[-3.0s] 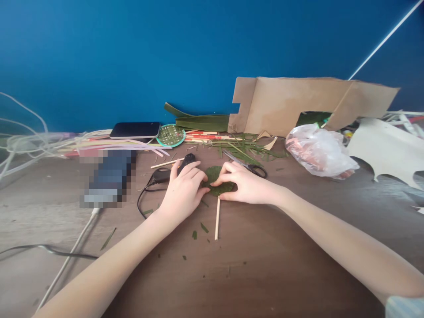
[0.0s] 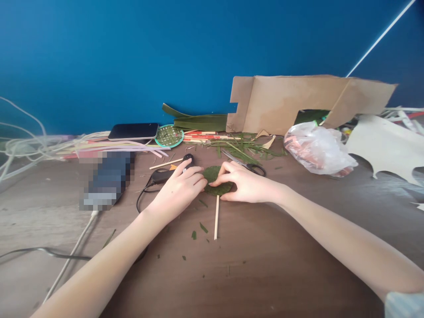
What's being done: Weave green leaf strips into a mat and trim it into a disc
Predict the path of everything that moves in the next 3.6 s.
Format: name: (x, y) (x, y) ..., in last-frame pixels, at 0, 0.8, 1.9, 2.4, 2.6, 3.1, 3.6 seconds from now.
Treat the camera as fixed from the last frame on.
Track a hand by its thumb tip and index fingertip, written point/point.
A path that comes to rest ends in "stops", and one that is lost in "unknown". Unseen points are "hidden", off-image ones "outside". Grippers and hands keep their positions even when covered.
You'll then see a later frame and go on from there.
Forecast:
right hand: (221, 197)/(211, 189) (222, 196)/(210, 188) (221, 195)/(211, 188) (223, 194)/(216, 187) (223, 193)/(219, 189) (224, 192)/(223, 193) (239, 163)/(237, 163)

